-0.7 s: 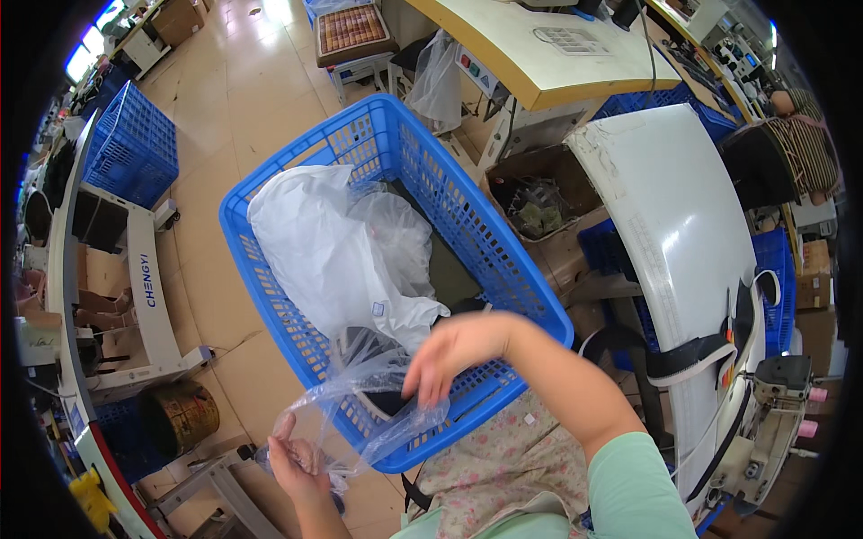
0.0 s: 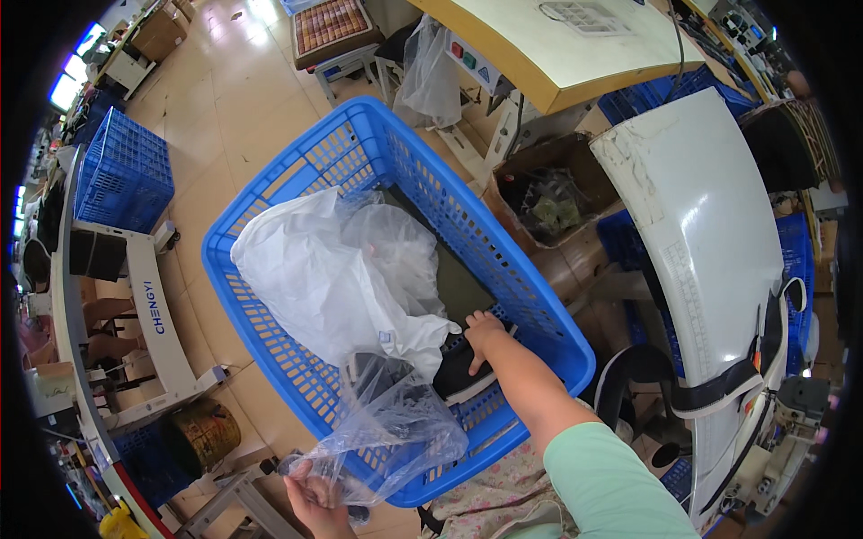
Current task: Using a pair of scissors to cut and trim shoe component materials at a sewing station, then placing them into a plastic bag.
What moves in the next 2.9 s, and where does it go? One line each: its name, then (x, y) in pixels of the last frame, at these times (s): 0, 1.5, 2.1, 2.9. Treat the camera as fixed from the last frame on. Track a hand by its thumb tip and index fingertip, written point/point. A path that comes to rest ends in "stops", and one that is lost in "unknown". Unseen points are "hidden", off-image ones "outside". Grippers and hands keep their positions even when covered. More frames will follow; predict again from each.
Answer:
clear plastic bag: (388, 438) (397, 453) (432, 436) (394, 429)
stack of black shoe pieces with white edging: (465, 364) (463, 465) (432, 419) (403, 417)
stack of black shoe pieces with white edging: hidden (461, 401) (461, 401) (457, 362)
left hand: (281, 477)/(303, 460) (339, 469)/(359, 437) (383, 466)/(400, 435) (308, 456)/(316, 436)
right hand: (476, 376)/(469, 334) (501, 490)/(493, 435) (386, 399)/(404, 389) (477, 350)/(468, 338)

